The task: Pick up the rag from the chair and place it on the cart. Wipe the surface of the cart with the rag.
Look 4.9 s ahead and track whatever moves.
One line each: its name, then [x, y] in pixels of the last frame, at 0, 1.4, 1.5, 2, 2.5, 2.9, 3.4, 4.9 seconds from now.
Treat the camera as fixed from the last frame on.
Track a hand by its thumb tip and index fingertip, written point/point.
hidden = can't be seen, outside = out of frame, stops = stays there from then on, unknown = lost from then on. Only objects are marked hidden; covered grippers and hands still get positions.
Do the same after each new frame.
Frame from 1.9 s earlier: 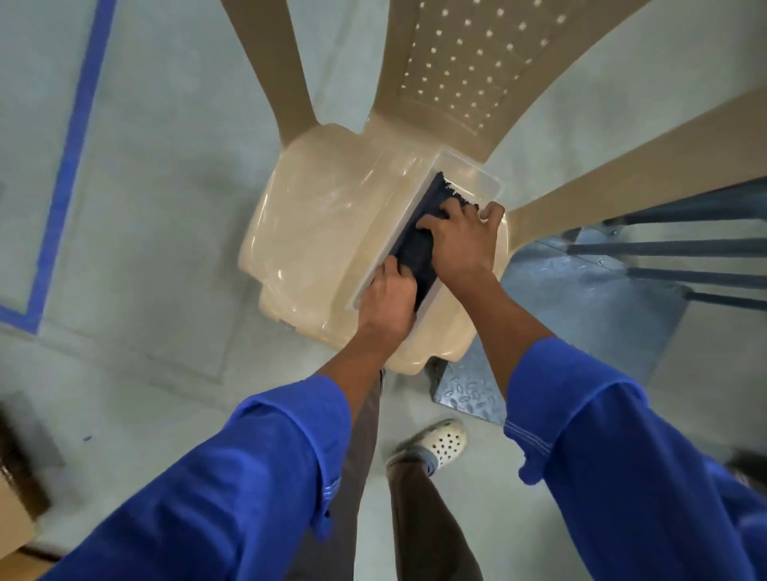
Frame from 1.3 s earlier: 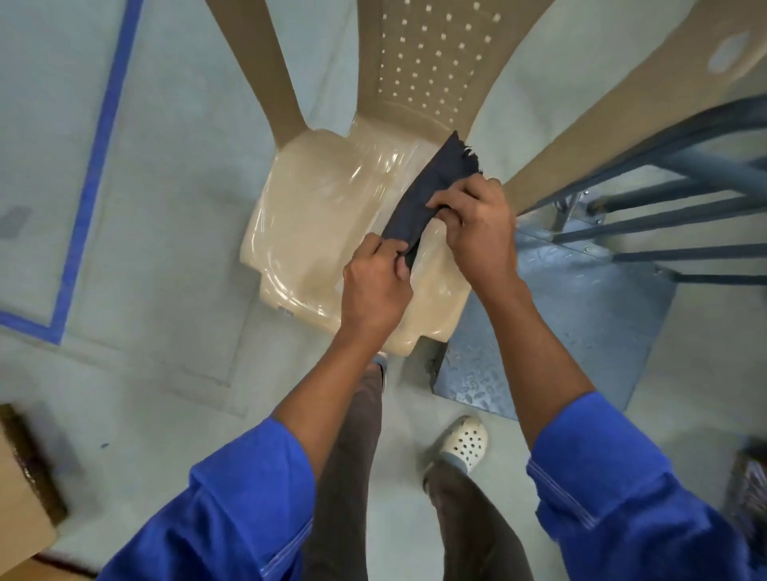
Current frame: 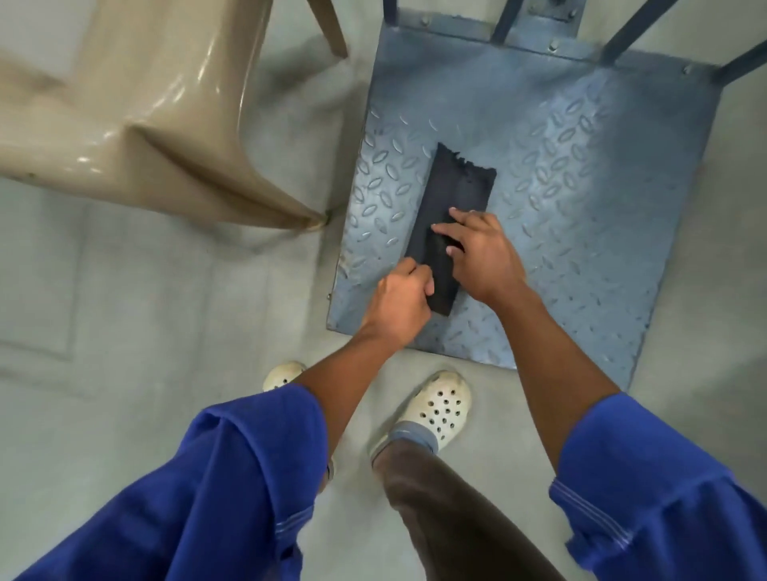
dark folded rag: [448, 228] [451, 270] [449, 275] [455, 272] [493, 293] [485, 252] [509, 323] [620, 331]
left hand: [405, 294]/[422, 290] [382, 254]/[371, 218] [384, 256]/[371, 218] [397, 249]/[379, 204] [390, 259]/[372, 214] [390, 258]/[372, 213] [437, 278]/[424, 233] [531, 308]/[541, 265]
right hand: [455, 249]/[439, 224] [423, 249]/[444, 217] [420, 240]/[445, 208] [429, 249]/[451, 214] [478, 269]/[521, 246] [469, 229]/[496, 196] [505, 297]/[526, 269] [618, 300]/[653, 282]

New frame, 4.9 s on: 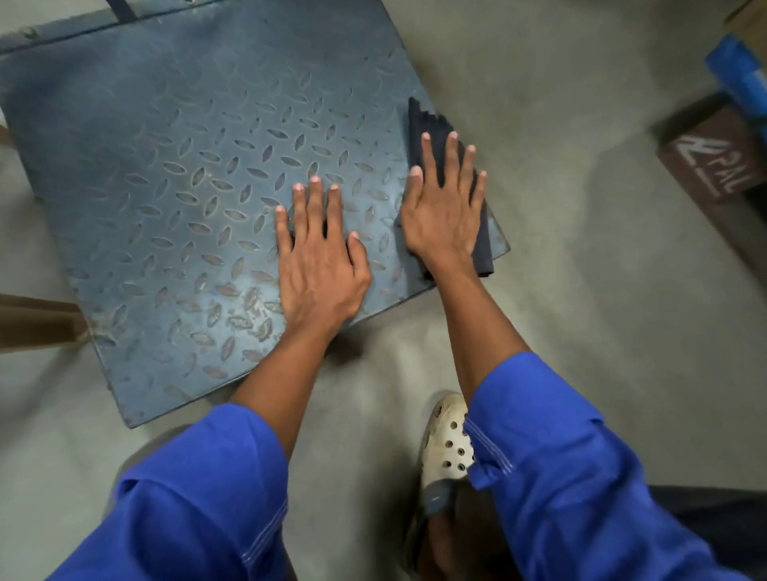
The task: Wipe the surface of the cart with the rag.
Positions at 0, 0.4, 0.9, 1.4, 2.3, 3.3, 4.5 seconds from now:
dark folded rag: [448, 194] [465, 216] [448, 208] [391, 192] [426, 170] [433, 208] [401, 112]
left hand: [350, 229]/[324, 181] [345, 228]/[324, 181] [336, 209]/[307, 163] [306, 161]/[272, 116] [307, 161]/[273, 117] [306, 159]/[273, 117] [278, 129]/[250, 87]
right hand: [421, 167]/[436, 133] [435, 187]/[453, 152] [415, 188]/[424, 149] [354, 175]/[361, 133] [405, 138]/[431, 111] [408, 176]/[441, 150] [362, 88]/[374, 54]

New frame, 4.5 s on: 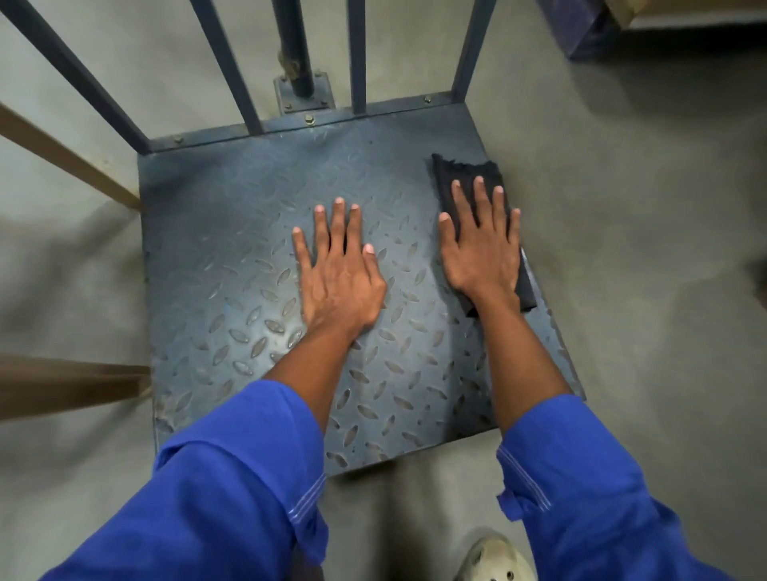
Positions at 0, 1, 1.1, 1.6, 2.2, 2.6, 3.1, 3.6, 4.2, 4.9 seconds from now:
dark folded rag: [483, 235] [425, 209] [419, 215] [462, 202] [440, 203] [450, 244] [475, 232] [473, 216] [453, 159] [368, 182]
left hand: [364, 241]/[346, 200] [366, 218]/[348, 179] [367, 216]/[348, 177] [369, 202]/[350, 162] [368, 191]/[348, 156] [387, 223]/[360, 187] [375, 223]/[348, 183] [353, 202]/[329, 164] [344, 190]/[312, 151] [281, 195]/[245, 160]
right hand: [449, 212]/[465, 180] [387, 188]/[394, 156] [382, 196]/[386, 163] [429, 172]/[451, 144] [402, 177]/[416, 146] [411, 223]/[426, 186] [443, 206]/[456, 174] [437, 190]/[450, 159] [412, 136]/[421, 107] [326, 162]/[332, 129]

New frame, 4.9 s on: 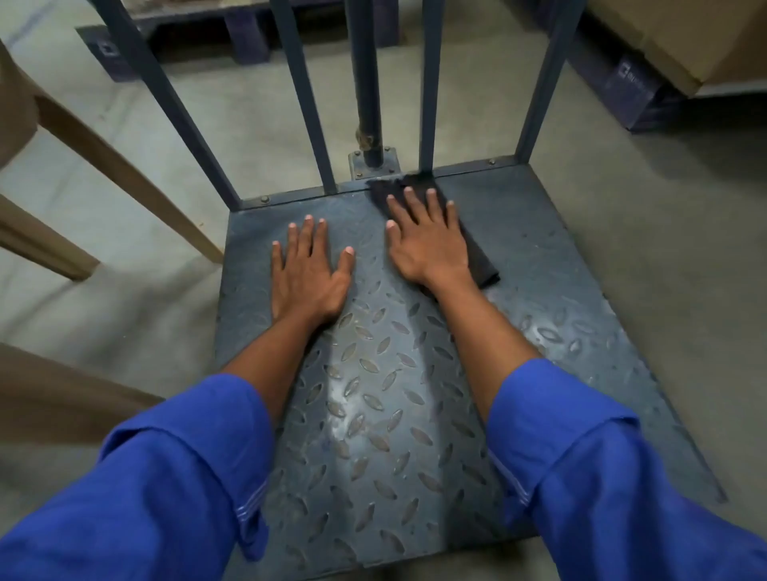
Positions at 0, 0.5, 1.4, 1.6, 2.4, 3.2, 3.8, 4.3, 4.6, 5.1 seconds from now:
dark folded rag: [433, 235] [445, 229] [420, 258] [393, 235] [396, 247] [318, 258] [276, 238] [278, 245] [350, 240] [412, 257]
left hand: [349, 245]/[319, 215] [321, 258]/[295, 228] [292, 273]/[273, 239] [289, 270]/[269, 238] [289, 302]/[265, 267] [292, 344]/[260, 303] stops
right hand: [393, 215]/[400, 188] [401, 208]/[408, 184] [373, 234]/[381, 206] [343, 219]/[351, 192] [350, 234]/[352, 207] [274, 259]/[264, 235] [232, 244]/[214, 229] [236, 253]/[215, 246] [307, 237]/[296, 215] [366, 243]/[368, 216]

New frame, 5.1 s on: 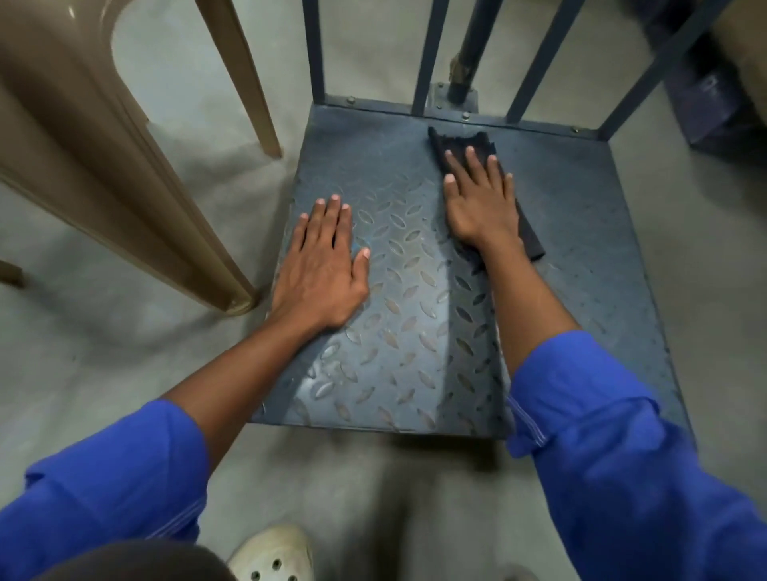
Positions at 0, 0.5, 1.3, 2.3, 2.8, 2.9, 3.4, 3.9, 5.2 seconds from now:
dark folded rag: [485, 198] [489, 243] [477, 342] [591, 377] [585, 393] [567, 358] [503, 344] [487, 346] [417, 336]
left hand: [366, 243]/[342, 198] [360, 244]/[341, 202] [356, 252]/[338, 208] [420, 284]/[399, 236] [434, 294]/[418, 245] [434, 293]/[420, 244] [349, 261]/[342, 223] [348, 262]/[343, 225] [339, 270]/[325, 222]
right hand: [450, 171]/[454, 147] [456, 212]/[467, 184] [446, 309]/[464, 273] [564, 331]/[588, 302] [562, 348]/[595, 322] [544, 311]/[577, 287] [472, 302]/[502, 274] [461, 308]/[484, 274] [381, 309]/[394, 268]

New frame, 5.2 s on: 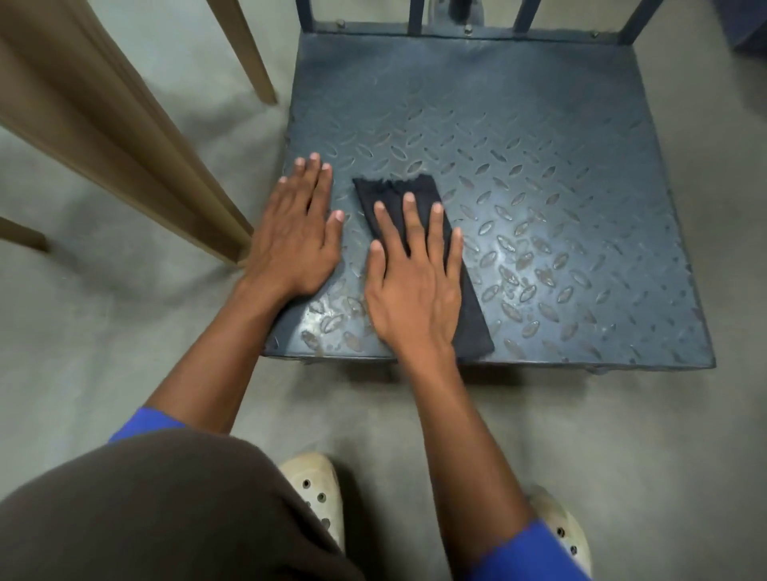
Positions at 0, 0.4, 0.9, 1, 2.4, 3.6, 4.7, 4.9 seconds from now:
dark folded rag: [422, 268] [467, 242] [414, 259] [455, 239] [363, 235] [344, 177] [356, 163] [392, 163]
left hand: [340, 206]/[322, 158] [358, 113]/[344, 73] [361, 89]/[350, 47] [362, 84]/[354, 42] [369, 57]/[372, 17] [381, 52]/[379, 22] [370, 24]/[368, 57] [375, 33]/[375, 39]
right hand: [384, 242]/[395, 200] [429, 209]/[443, 172] [372, 234]/[377, 196] [416, 207]/[426, 171] [317, 213]/[322, 170] [291, 184]/[274, 166] [307, 148]/[304, 116] [354, 143]/[358, 105]

